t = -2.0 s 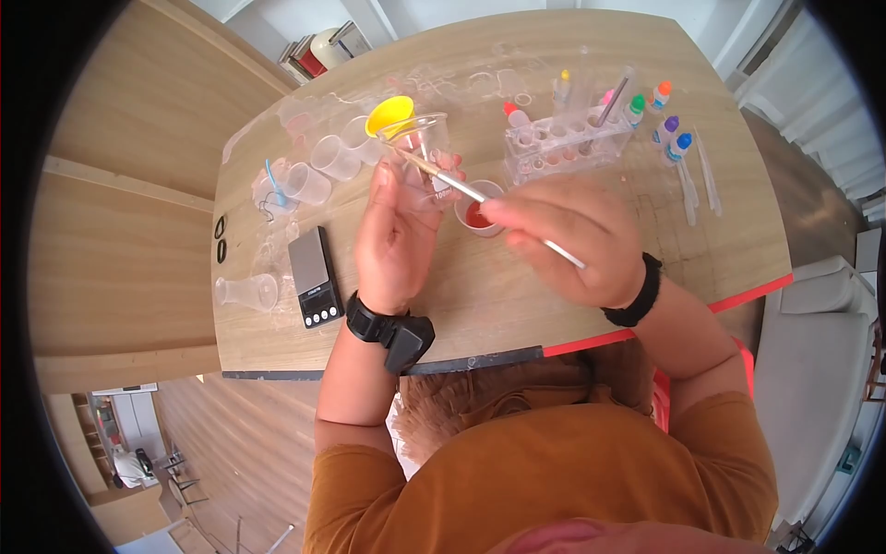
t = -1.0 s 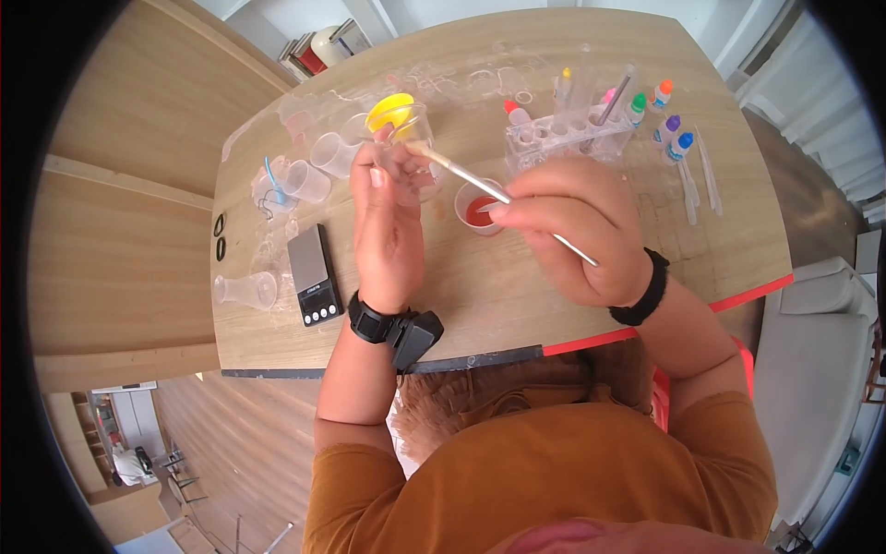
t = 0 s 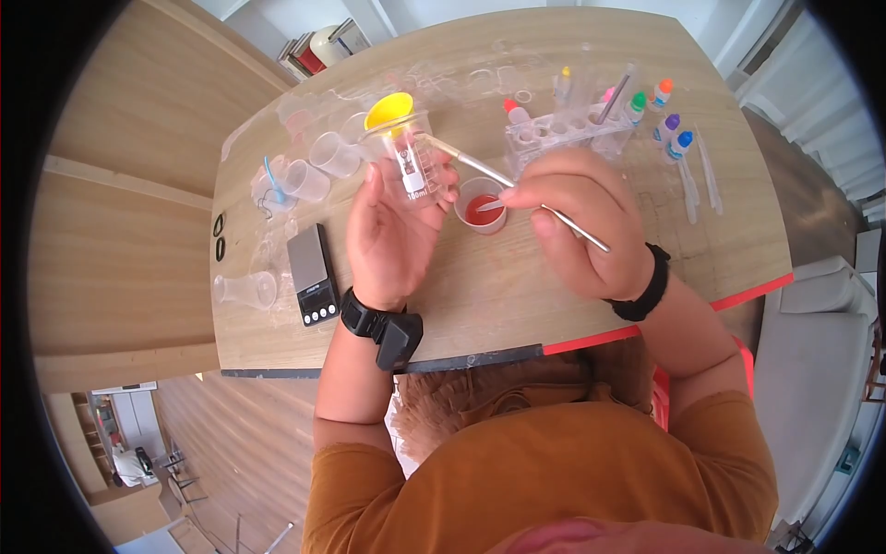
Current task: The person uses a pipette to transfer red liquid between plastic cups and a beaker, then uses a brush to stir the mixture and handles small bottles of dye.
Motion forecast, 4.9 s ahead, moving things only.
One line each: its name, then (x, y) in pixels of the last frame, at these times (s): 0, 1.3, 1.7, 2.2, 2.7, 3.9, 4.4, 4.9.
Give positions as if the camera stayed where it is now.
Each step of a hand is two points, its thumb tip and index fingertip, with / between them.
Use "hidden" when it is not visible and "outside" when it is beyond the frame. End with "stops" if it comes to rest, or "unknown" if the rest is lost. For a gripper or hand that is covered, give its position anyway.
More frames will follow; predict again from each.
silver-handled paintbrush: (507, 184) (512, 188) (525, 169) (519, 214) (509, 199) (530, 176) (544, 167) (541, 176)
left hand: (356, 166)/(414, 129) (368, 164)/(414, 132) (397, 185)/(426, 131) (367, 172)/(421, 128) (364, 171)/(410, 142) (366, 163)/(432, 133) stops
right hand: (529, 215)/(516, 208) (533, 215)/(521, 208) (542, 198)/(533, 192) (542, 226)/(526, 226) (537, 220)/(514, 216) (549, 204)/(539, 197) (560, 196)/(547, 183) (562, 199)/(546, 190)

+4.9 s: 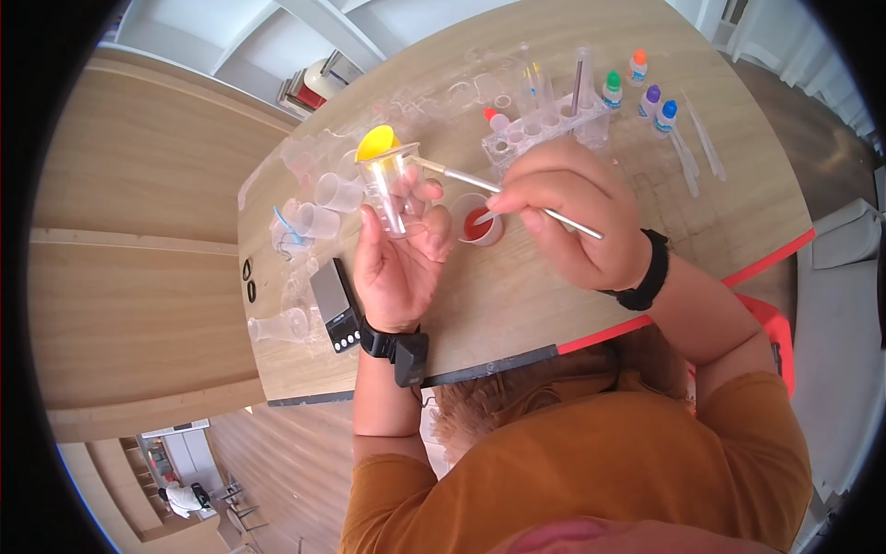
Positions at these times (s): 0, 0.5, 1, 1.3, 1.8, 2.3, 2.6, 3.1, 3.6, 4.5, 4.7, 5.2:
silver-handled paintbrush: (497, 191) (468, 207) (473, 215) (500, 193) (489, 199) (484, 240) (486, 244) (492, 179) (495, 215) (489, 213) (492, 251) (489, 208)
left hand: (352, 205)/(413, 165) (380, 216)/(418, 169) (381, 210)/(397, 167) (364, 212)/(392, 167) (350, 214)/(397, 167) (342, 213)/(388, 163) (357, 211)/(374, 164) (352, 208)/(386, 157) (356, 210)/(397, 156) (342, 213)/(397, 163) (343, 215)/(395, 161) (363, 215)/(382, 164)
right hand: (524, 209)/(502, 205) (497, 234)/(472, 222) (504, 239)/(482, 234) (520, 218)/(502, 208) (513, 227)/(496, 222) (511, 253)/(493, 254) (510, 256)/(492, 260) (521, 210)/(503, 204) (523, 227)/(502, 228) (514, 234)/(501, 232) (515, 260)/(497, 264) (511, 236)/(494, 229)

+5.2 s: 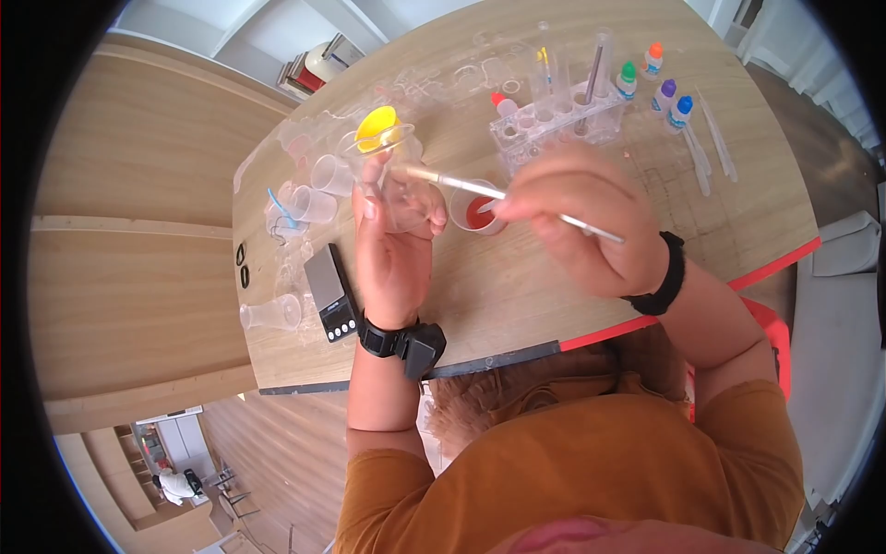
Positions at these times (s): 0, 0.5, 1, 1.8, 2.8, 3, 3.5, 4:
silver-handled paintbrush: (501, 195) (506, 196) (503, 228) (511, 170) (510, 171) (507, 205) (503, 199) (508, 183)
left hand: (361, 198)/(383, 145) (340, 197)/(398, 143) (339, 195)/(395, 140) (349, 199)/(398, 144) (338, 196)/(401, 147) (338, 195)/(401, 143) (349, 194)/(395, 146) (357, 199)/(394, 145)
right hand: (523, 226)/(506, 218) (530, 221)/(512, 216) (526, 241)/(506, 240) (536, 207)/(513, 192) (541, 200)/(517, 190) (538, 218)/(512, 212) (529, 221)/(510, 215) (532, 212)/(513, 203)

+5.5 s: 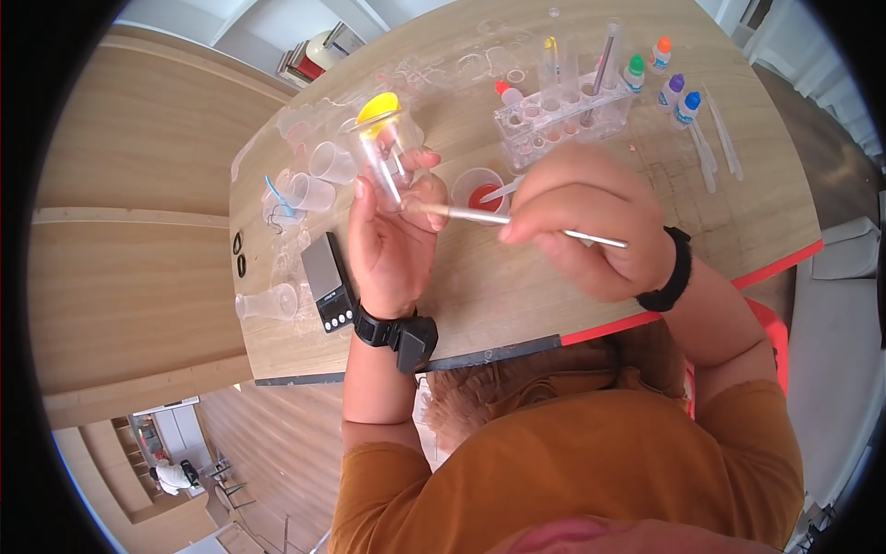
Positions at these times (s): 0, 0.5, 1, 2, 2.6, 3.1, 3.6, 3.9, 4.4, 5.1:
silver-handled paintbrush: (505, 220) (502, 216) (502, 238) (503, 191) (520, 160) (526, 158) (518, 160) (512, 173) stops
left hand: (344, 180)/(390, 126) (348, 181)/(388, 128) (354, 176)/(388, 124) (354, 176)/(402, 136) (353, 178)/(399, 134) (351, 180)/(406, 139) (351, 181)/(407, 140) (352, 177)/(410, 142) (352, 182)/(402, 140) (357, 183)/(400, 132)
right hand: (531, 232)/(516, 238) (530, 235)/(511, 239) (528, 248)/(508, 255) (527, 212)/(507, 209) (545, 188)/(519, 178) (555, 183)/(527, 171) (553, 186)/(525, 172) (543, 197)/(524, 194) (560, 187)/(524, 185) (540, 193)/(519, 189)

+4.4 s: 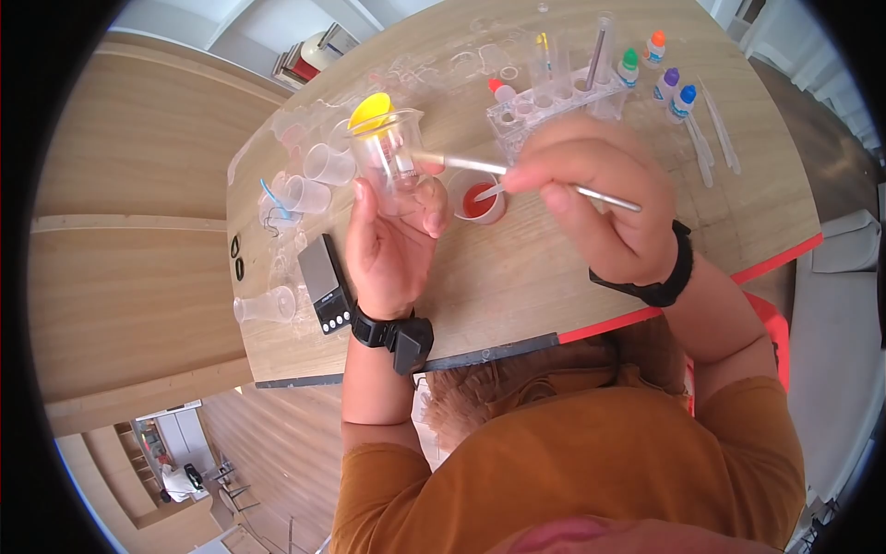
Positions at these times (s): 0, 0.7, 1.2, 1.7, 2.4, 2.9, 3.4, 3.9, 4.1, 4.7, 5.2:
silver-handled paintbrush: (507, 172) (502, 168) (496, 203) (497, 195) (499, 192) (493, 206) (501, 160) (502, 156) (509, 147) (505, 178) (506, 166)
left hand: (344, 184)/(393, 141) (349, 185)/(391, 133) (333, 186)/(388, 146) (332, 179)/(391, 136) (331, 179)/(400, 136) (335, 178)/(410, 135) (343, 180)/(406, 136) (346, 182)/(412, 139) (340, 182)/(405, 137) (344, 181)/(410, 137) (338, 179)/(401, 132)
right hand: (551, 185)/(514, 184) (530, 191)/(509, 188) (527, 210)/(505, 209) (528, 204)/(505, 202) (529, 204)/(506, 202) (523, 214)/(497, 210) (534, 183)/(510, 178) (535, 180)/(511, 174) (542, 174)/(516, 162) (536, 196)/(511, 187) (536, 187)/(513, 178)

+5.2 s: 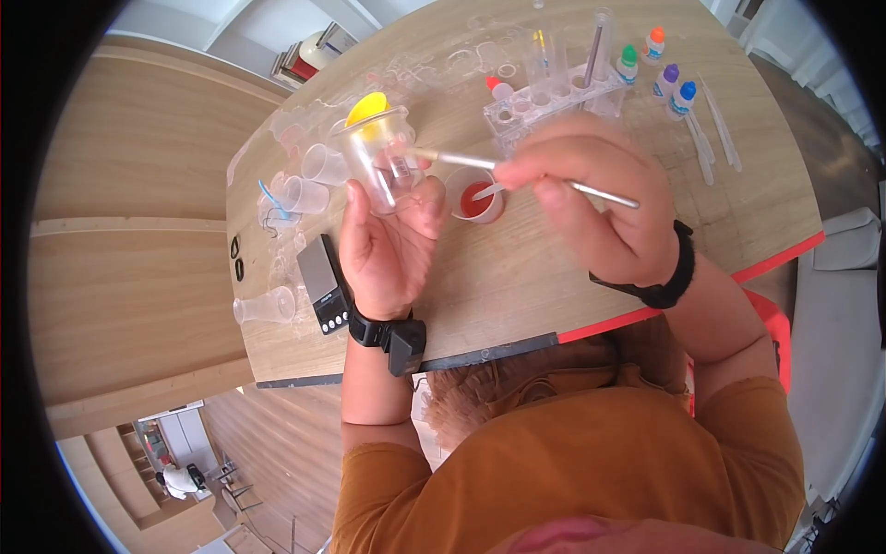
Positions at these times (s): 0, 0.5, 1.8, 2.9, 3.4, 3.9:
silver-handled paintbrush: (501, 168) (496, 158) (497, 160) (498, 180) (494, 218) (493, 189)
left hand: (334, 181)/(397, 132) (334, 188)/(395, 133) (342, 189)/(397, 138) (337, 184)/(387, 132) (330, 181)/(395, 130) (338, 184)/(378, 134)
right hand: (532, 188)/(509, 180) (526, 189)/(509, 184) (518, 195)/(498, 183) (524, 200)/(504, 194) (520, 227)/(500, 227) (521, 207)/(500, 210)

